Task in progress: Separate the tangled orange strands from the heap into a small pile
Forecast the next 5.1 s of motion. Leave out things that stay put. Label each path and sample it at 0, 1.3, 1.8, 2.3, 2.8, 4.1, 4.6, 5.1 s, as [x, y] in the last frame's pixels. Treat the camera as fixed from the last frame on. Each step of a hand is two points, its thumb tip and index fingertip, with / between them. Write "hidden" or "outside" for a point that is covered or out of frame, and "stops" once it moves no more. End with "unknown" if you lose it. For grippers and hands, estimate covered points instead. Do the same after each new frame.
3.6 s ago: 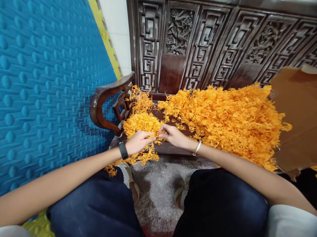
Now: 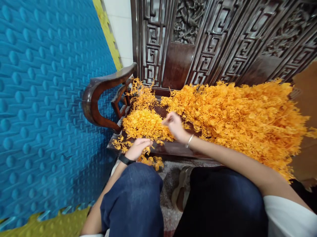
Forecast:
orange artificial plant branch: [140, 151] [144, 151] [147, 152] [145, 154] [138, 152] [143, 154] [141, 158] [137, 155]
left hand: [152, 141]/[148, 147] [155, 136]/[154, 136] [156, 138]/[154, 144] [153, 138]/[152, 143] [143, 140]/[144, 141] [149, 144]/[147, 141] [149, 145]/[148, 150] [143, 143]/[143, 146]
right hand: [166, 121]/[172, 117] [155, 135]/[158, 136] [155, 138]/[158, 134] [167, 130]/[168, 123] [165, 134]/[165, 133] [150, 143]/[152, 140] [155, 138]/[153, 137] [160, 140]/[160, 140]

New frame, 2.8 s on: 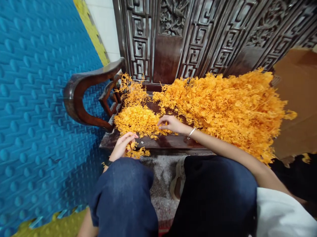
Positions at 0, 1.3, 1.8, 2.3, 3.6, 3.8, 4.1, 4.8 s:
left hand: [136, 137]/[137, 138] [142, 140]/[140, 138] [142, 141]/[142, 147] [135, 140]/[137, 143] [137, 137]/[137, 141] [139, 137]/[137, 139] [138, 136]/[134, 138] [129, 132]/[122, 138]
right hand: [158, 129]/[158, 128] [144, 139]/[145, 136] [147, 134]/[146, 133] [154, 135]/[154, 135] [138, 141]/[141, 139] [140, 140]/[142, 138] [142, 138]/[143, 135] [138, 136]/[139, 134]

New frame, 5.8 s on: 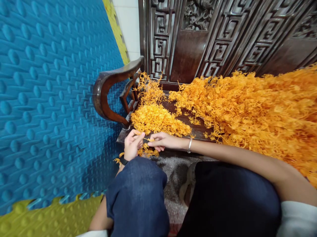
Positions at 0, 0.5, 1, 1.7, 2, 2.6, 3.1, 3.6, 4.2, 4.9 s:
orange artificial plant branch: [143, 148] [136, 148] [146, 149] [146, 146] [146, 146] [139, 148] [147, 146] [141, 149] [145, 148] [149, 148]
left hand: [146, 133]/[139, 136] [134, 132]/[128, 136] [147, 132]/[140, 136] [145, 130]/[138, 135] [144, 129]/[137, 135] [133, 128]/[128, 135] [147, 128]/[140, 133] [140, 129]/[135, 134] [146, 132]/[143, 133] [154, 137]/[153, 142]
right hand: [146, 145]/[154, 146] [161, 135]/[165, 138] [148, 143]/[155, 146] [153, 140]/[156, 143] [152, 139]/[155, 143] [164, 139]/[168, 144] [173, 126]/[171, 127] [168, 129]/[165, 131] [152, 139]/[151, 137] [154, 139]/[152, 134]

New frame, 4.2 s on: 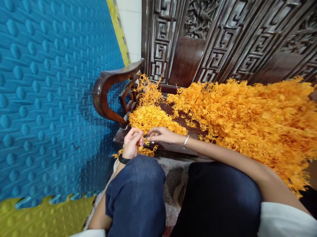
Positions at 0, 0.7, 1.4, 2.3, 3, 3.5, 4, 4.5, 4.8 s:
orange artificial plant branch: [142, 148] [146, 149] [137, 149] [145, 150] [147, 147] [147, 149] [147, 149] [148, 152] [146, 152]
left hand: [143, 132]/[140, 133] [151, 137]/[149, 143] [138, 136]/[132, 145] [145, 134]/[146, 139] [147, 136]/[149, 136] [149, 135]/[146, 136] [157, 144]/[155, 149] [155, 143]/[151, 148] [152, 141]/[145, 148]
right hand: [149, 140]/[148, 137] [151, 140]/[149, 134] [167, 134]/[166, 127] [173, 118]/[170, 118] [150, 146]/[150, 142] [149, 140]/[152, 139] [157, 140]/[157, 137] [155, 143]/[153, 137] [157, 140]/[158, 133]

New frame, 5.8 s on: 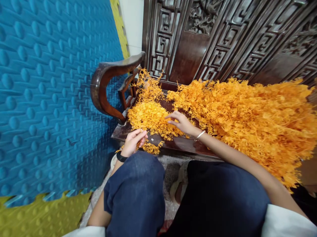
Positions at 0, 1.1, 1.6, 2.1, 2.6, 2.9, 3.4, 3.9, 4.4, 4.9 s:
orange artificial plant branch: [147, 146] [149, 142] [150, 146] [148, 149] [145, 151] [133, 152] [147, 145] [146, 143] [145, 142] [149, 146]
left hand: [147, 132]/[146, 138] [140, 133]/[141, 121] [150, 143]/[148, 131] [151, 143]/[151, 146] [149, 144]/[147, 147] [134, 141]/[133, 145] [147, 140]/[144, 140] [145, 141]/[142, 138] [141, 137]/[137, 136] [152, 145]/[145, 143]
right hand: [168, 121]/[166, 120] [152, 126]/[151, 134] [153, 137]/[153, 137] [149, 140]/[150, 137] [155, 141]/[155, 131] [178, 124]/[179, 119] [157, 124]/[154, 125] [150, 117]/[148, 116] [143, 131]/[148, 138] [151, 143]/[152, 143]

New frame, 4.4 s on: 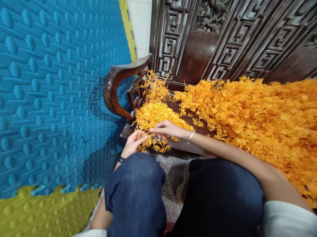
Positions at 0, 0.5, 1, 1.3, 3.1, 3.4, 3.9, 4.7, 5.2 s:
orange artificial plant branch: [153, 142] [157, 146] [158, 147] [157, 147] [125, 138] [96, 126] [118, 145] [159, 119] [160, 115]
left hand: [148, 136]/[144, 136] [159, 144]/[152, 143] [161, 143]/[155, 141] [159, 146]/[154, 142] [126, 132]/[126, 133] [107, 114]/[107, 117] [152, 130]/[145, 132] [175, 109]/[171, 106] [172, 103]/[170, 104]
right hand: [150, 130]/[156, 137] [158, 143]/[159, 143] [157, 145]/[159, 142] [159, 145]/[161, 139] unknown

